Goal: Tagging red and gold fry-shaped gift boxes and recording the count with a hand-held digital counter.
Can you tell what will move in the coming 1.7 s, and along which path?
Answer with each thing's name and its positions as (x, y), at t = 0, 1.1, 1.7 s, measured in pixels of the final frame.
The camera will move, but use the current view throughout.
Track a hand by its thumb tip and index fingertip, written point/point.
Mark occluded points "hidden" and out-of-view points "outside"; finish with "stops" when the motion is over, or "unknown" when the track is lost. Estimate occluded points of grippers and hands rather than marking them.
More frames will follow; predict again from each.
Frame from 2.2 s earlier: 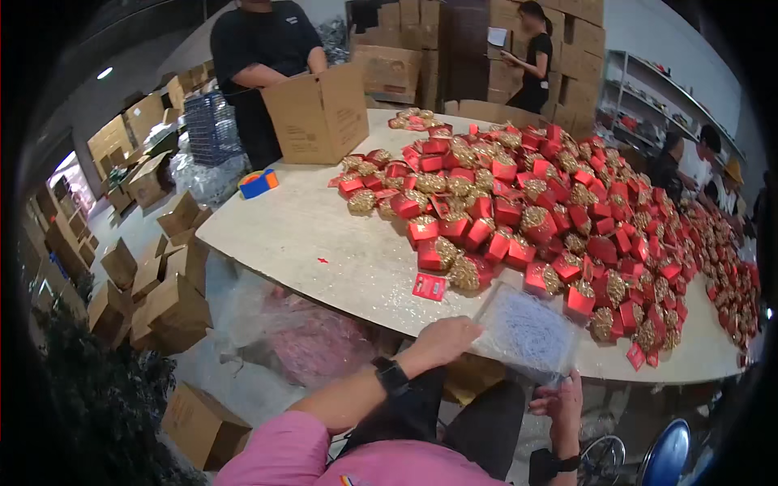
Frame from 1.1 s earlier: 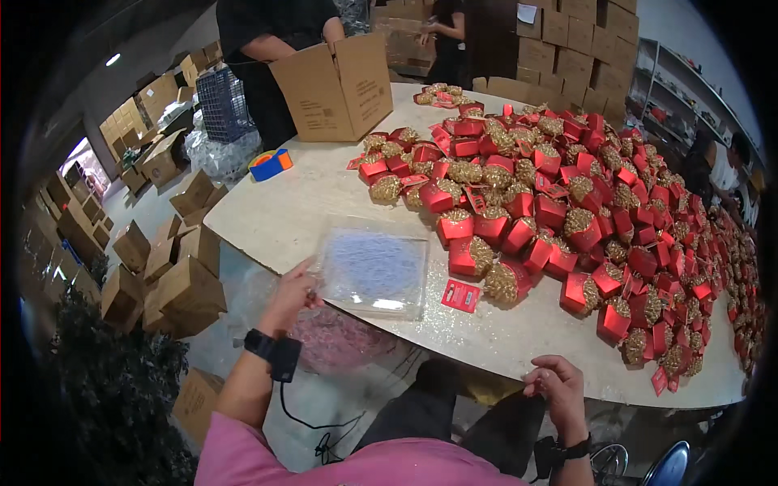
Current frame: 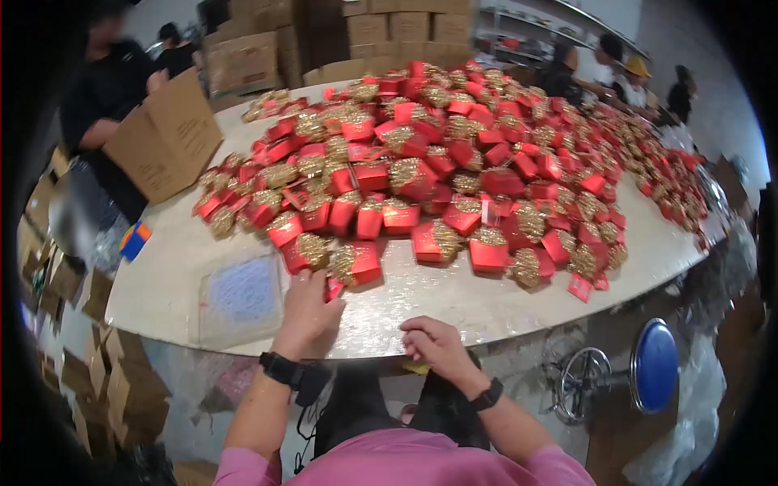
bunch of tagged red and gold fry boxes: (356, 262) (368, 362) (355, 374)
red and gold fry box: (489, 249) (489, 249) (444, 276)
left hand: (336, 300)/(324, 277) (311, 318)/(335, 320) (302, 296)/(360, 308)
right hand: (411, 335)/(401, 330) (447, 302)/(441, 299) (447, 308)/(458, 250)

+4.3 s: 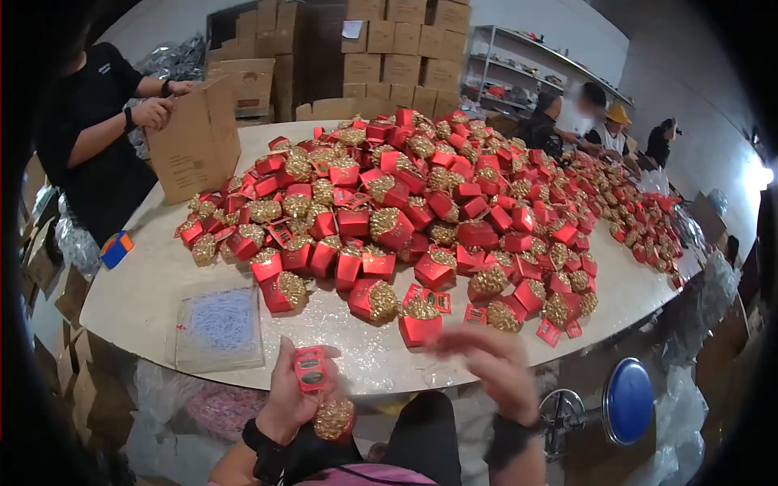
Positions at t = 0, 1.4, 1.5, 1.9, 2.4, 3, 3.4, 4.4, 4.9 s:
bunch of tagged red and gold fry boxes: (332, 416) (329, 371) (329, 364) (346, 393) (335, 425) (344, 413) (341, 418) (320, 402) (336, 418)
red and gold fry box: (421, 323) (428, 280) (414, 289) (352, 436) hidden hidden hidden hidden hidden
left hand: (289, 337)/(338, 353) (278, 295)/(335, 298) (275, 292)/(335, 296) (309, 307)/(360, 313) (361, 370)/(376, 363) (359, 386)/(369, 381) (355, 387)/(367, 387) (269, 320)/(337, 347) (272, 326)/(346, 327)
right hand: (470, 378)/(462, 354) (459, 265)/(458, 255) (463, 264)/(460, 251) (355, 348)/(344, 337) (358, 332)/(358, 313) (354, 372)/(344, 355) (397, 304)/(394, 304) (422, 282)/(421, 275) (347, 355)/(343, 349)

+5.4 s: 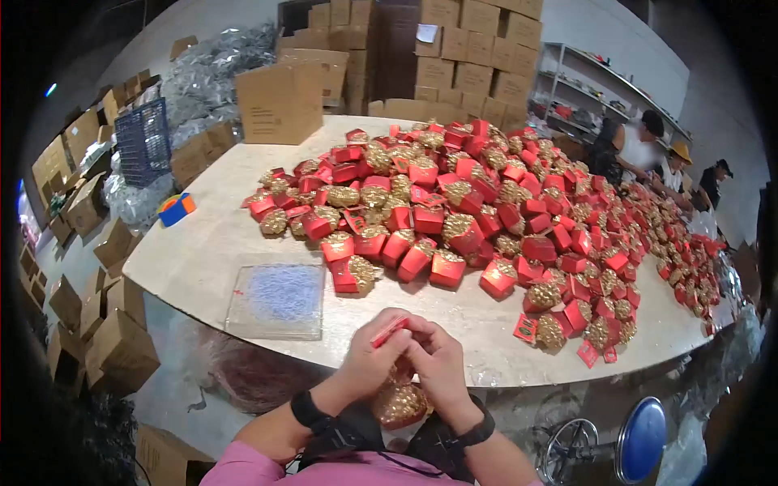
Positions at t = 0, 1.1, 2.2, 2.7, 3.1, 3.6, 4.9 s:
bunch of tagged red and gold fry boxes: (400, 400) (376, 391) (398, 403) (396, 385) (374, 370) (396, 383) (407, 395)
red and gold fry box: (599, 333) (599, 333) (599, 333) (599, 333) (599, 333) (588, 337) (498, 421)
left hand: (404, 333)/(414, 324) (347, 315)/(377, 331) (345, 333)/(406, 328) (374, 297)/(392, 301) (343, 284)/(364, 283) (357, 297)/(378, 296) (384, 284)/(435, 318)
right hand: (404, 339)/(404, 329) (489, 337)/(496, 330) (407, 345)/(405, 345) (445, 333)/(453, 312) (529, 342)/(527, 336) (532, 363)/(553, 345) (510, 394)/(508, 383)

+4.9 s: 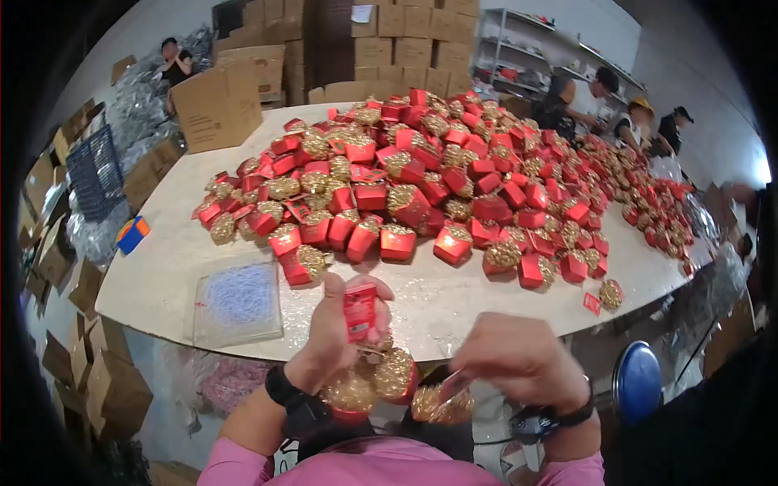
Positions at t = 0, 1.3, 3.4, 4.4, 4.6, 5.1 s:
bunch of tagged red and gold fry boxes: (367, 380) (383, 390) (344, 407) (332, 386) (331, 389) (321, 395)
left hand: (322, 271)/(383, 297) (348, 322)/(355, 321) (360, 332)/(369, 305) (341, 321)/(343, 322) (342, 331)/(343, 329) (331, 349)/(335, 341)
right hand: (470, 366)/(464, 356) (548, 310)/(567, 295) (348, 353)/(321, 293) (325, 306)/(314, 295) (322, 312)/(320, 301) (319, 337)/(324, 329)

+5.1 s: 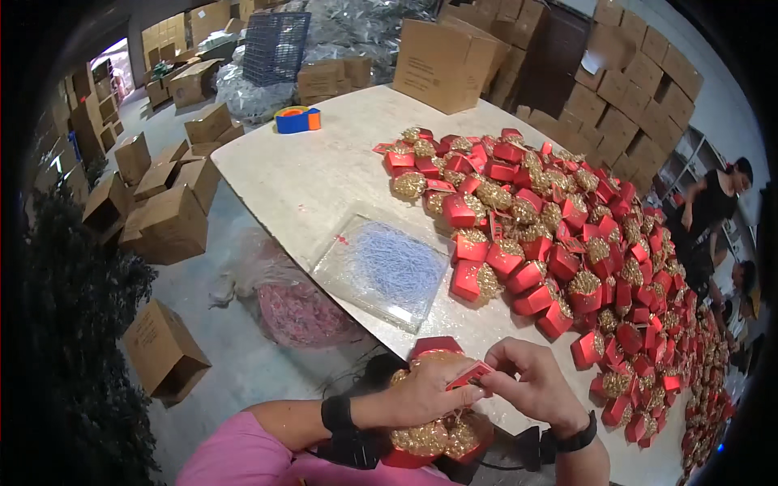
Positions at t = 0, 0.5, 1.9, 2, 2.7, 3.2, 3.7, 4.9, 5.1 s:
bunch of tagged red and gold fry boxes: (435, 423) (367, 418) (437, 440) (453, 446) (485, 468) (479, 467) (479, 468) (483, 459) (485, 454)
thin plastic tag string: hidden hidden (565, 323) (570, 360) (591, 402) (581, 393) (581, 386) (535, 390) (530, 387)
left hand: (478, 391)/(482, 384) (373, 354)/(383, 353) (474, 372)/(477, 372) (496, 377)/(498, 378) (543, 419)/(546, 388) (535, 420)/(542, 390) (536, 421)/(543, 393) (528, 405)/(528, 401) (523, 390)/(516, 384)
right hand: (482, 377)/(487, 371) (425, 263)/(422, 266) (586, 306)/(585, 316) (596, 341)/(594, 350) (602, 396)/(597, 403) (595, 388)/(593, 392) (595, 382)/(592, 385) (548, 394)/(540, 369) (552, 388)/(534, 379)

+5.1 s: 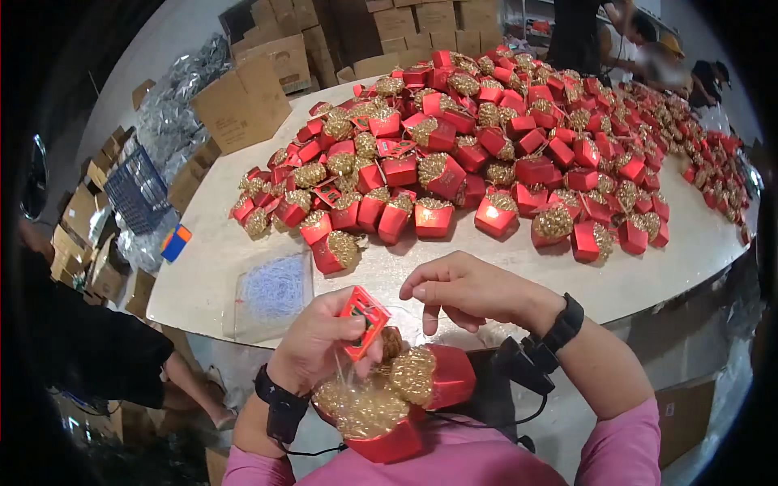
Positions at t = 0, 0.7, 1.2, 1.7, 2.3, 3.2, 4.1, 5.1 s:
bunch of tagged red and gold fry boxes: (389, 397) (379, 397) (383, 400) (389, 407) (394, 406) (395, 363) (400, 283) (406, 303)
thin plastic tag string: (399, 309) (379, 323) (383, 327) (392, 327) (404, 349) (474, 279) (365, 137) (393, 194)
left hand: (366, 322)/(377, 316) (342, 325)/(356, 314) (347, 331)/(363, 318) (350, 340)/(372, 323) (353, 340)/(374, 328) (396, 288)/(405, 279) (357, 128)/(421, 157) (410, 187)/(406, 198)
right hand: (418, 295)/(407, 296) (397, 321)/(384, 320) (400, 334)/(402, 335) (421, 333)/(414, 333) (434, 362)/(426, 361) (500, 285)/(503, 291) (362, 81)/(367, 90) (417, 178)/(423, 172)

